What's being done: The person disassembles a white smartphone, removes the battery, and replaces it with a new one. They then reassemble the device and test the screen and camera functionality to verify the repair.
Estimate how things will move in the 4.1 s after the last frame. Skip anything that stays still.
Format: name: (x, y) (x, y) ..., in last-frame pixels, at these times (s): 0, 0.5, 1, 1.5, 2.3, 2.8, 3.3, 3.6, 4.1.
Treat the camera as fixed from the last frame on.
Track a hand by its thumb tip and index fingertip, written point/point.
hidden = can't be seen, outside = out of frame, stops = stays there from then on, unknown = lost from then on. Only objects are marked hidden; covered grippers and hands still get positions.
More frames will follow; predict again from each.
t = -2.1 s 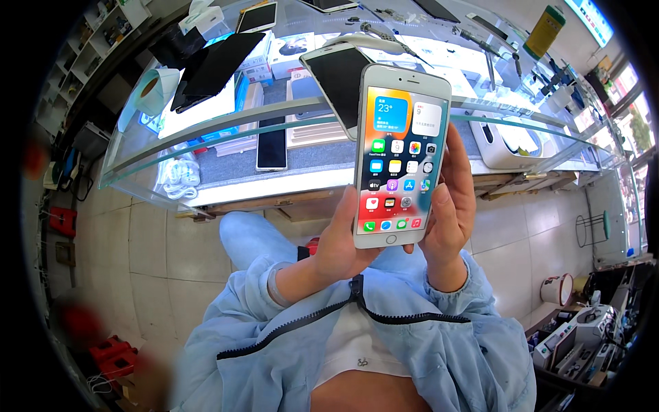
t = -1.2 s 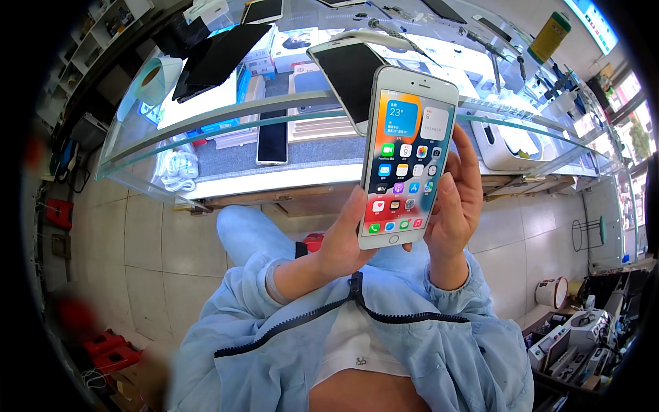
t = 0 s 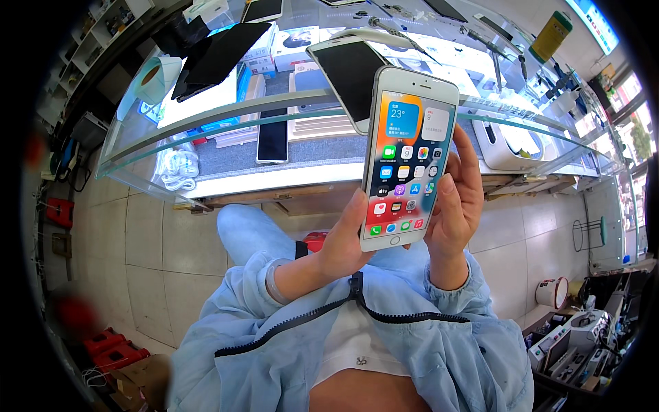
white smartphone: (409, 161) (409, 161) (410, 159) (411, 161) (422, 178) (413, 171) (264, 123) (257, 118) (258, 122)
white-framed phone screen assembly: (346, 79) (346, 79) (346, 79) (346, 79) (346, 79) (346, 79) (346, 79) (355, 81) (345, 54)
left hand: (351, 187)/(401, 176) (355, 189)/(401, 176) (353, 185)/(405, 176) (357, 186)/(402, 169) (368, 192)/(422, 191) (345, 192)/(409, 185) (225, 143)/(285, 116) (218, 131)/(276, 109) (181, 170)/(229, 175)
right hand: (447, 176)/(453, 126) (446, 175)/(453, 126) (447, 174)/(453, 124) (444, 178)/(451, 125) (478, 157)/(474, 113) (467, 163)/(465, 120) (406, 140)/(408, 88) (381, 137)/(385, 97) (367, 85)/(374, 55)

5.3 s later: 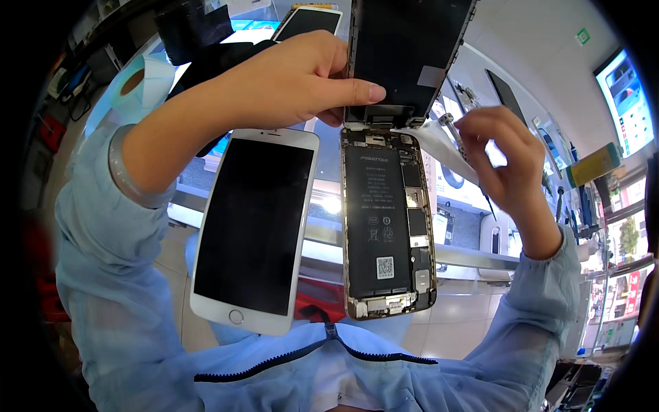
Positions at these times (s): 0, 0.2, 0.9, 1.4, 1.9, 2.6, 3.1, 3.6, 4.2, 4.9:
white-framed phone screen assembly: (407, 51) (402, 59) (408, 59) (405, 57) (404, 56) (403, 54) (413, 56) (409, 58) (395, 60) (394, 61)
left hand: (385, 98)/(347, 109) (383, 99)/(356, 106) (386, 100)/(372, 104) (383, 100)/(372, 100) (389, 102)/(368, 101) (383, 103)/(365, 99) (378, 107)/(363, 102) (378, 111)/(352, 111) (379, 110)/(350, 116) (377, 109)/(337, 115)
right hand: (466, 135)/(460, 127) (444, 164)/(431, 152) (435, 164)/(420, 149) (425, 155)/(425, 145) (424, 150)/(424, 140) (429, 152)/(428, 141) (433, 160)/(421, 145) (429, 166)/(421, 151) (425, 165)/(422, 152) (427, 164)/(430, 154)

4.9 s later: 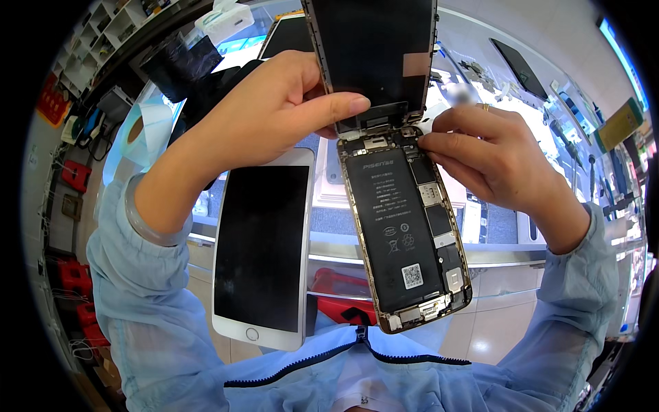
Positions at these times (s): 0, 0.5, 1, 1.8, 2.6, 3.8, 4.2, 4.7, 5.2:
left hand: (367, 110)/(332, 123) (368, 109)/(344, 123) (367, 109)/(345, 117) (374, 105)/(361, 111) (371, 102)/(363, 108) (372, 111)/(350, 118) stops
right hand: (439, 158)/(440, 146) (439, 158)/(431, 144) (433, 150)/(429, 141) (432, 144)/(435, 138) (452, 154)/(436, 145) (434, 153)/(432, 146) (429, 148)/(425, 141) (429, 147)/(424, 139) (429, 153)/(424, 141)

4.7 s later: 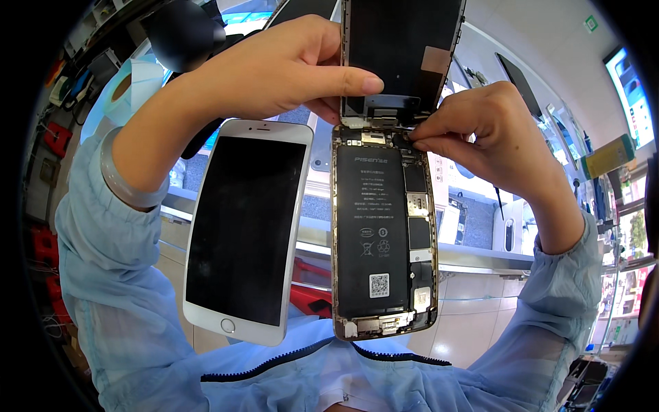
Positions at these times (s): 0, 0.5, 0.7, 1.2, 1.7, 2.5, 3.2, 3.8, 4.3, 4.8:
white-framed phone screen assembly: (398, 48) (399, 47) (399, 47) (403, 47) (402, 44) (400, 41) (432, 42) (435, 46) (449, 45) (440, 40)
left hand: (388, 91)/(359, 97) (391, 91)/(355, 99) (387, 90)/(356, 96) (385, 92)/(361, 93) (387, 91)/(357, 97) (382, 92)/(355, 97) (373, 107)/(354, 102) (388, 107)/(337, 107) (373, 113)/(347, 104) (372, 113)/(332, 108)
right hand: (428, 144)/(426, 135) (428, 150)/(426, 137) (430, 154)/(423, 139) (450, 156)/(432, 150) (444, 155)/(429, 150) (447, 154)/(430, 148) (460, 146)/(451, 136) (439, 152)/(430, 143) (443, 166)/(422, 154) (444, 162)/(424, 154)

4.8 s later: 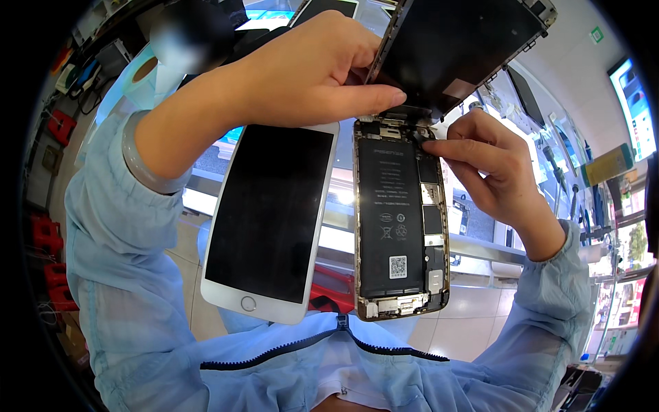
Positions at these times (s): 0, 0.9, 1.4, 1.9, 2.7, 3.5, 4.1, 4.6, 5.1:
white-framed phone screen assembly: (456, 49) (463, 54) (461, 52) (450, 56) (435, 57) stops
open phone body with battery: (402, 218) (402, 220) (403, 218) (402, 220) (384, 219) stops
left hand: (393, 111)/(356, 104) (400, 111)/(355, 107) (406, 112)/(355, 106) (399, 107)/(360, 105) (389, 106)/(365, 103) (389, 105)/(368, 99) stops
right hand: (453, 161)/(436, 152) (452, 164)/(436, 155) (454, 158)/(433, 154) (453, 161)/(432, 156) (450, 166)/(432, 156) (451, 161)/(431, 156) (448, 168)/(424, 156) (454, 168)/(430, 158) (439, 148)/(436, 130)

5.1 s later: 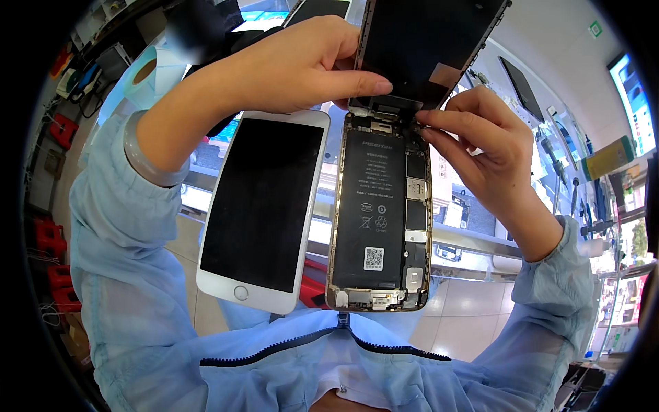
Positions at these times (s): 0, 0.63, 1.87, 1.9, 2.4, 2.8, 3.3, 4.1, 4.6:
white-framed phone screen assembly: (424, 47) (432, 46) (448, 50) (450, 51) (438, 50) (448, 47) stops
open phone body with battery: (381, 210) (383, 210) (384, 212) (385, 213) (381, 210) (385, 211) (395, 209) (398, 211) (401, 212)
left hand: (385, 99)/(360, 92) (383, 100)/(344, 85) (389, 107)/(346, 108) (389, 108)/(343, 108) (388, 103)/(347, 104) (389, 105)/(328, 103) (390, 103)/(338, 99) (391, 105)/(346, 100) (384, 105)/(334, 97)
right hand: (431, 139)/(427, 121) (430, 167)/(425, 151) (432, 174)/(423, 154) (433, 173)/(423, 155) (449, 149)/(439, 133) (442, 165)/(440, 152) (439, 165)/(445, 156) (442, 161)/(442, 145) (439, 161)/(443, 151)

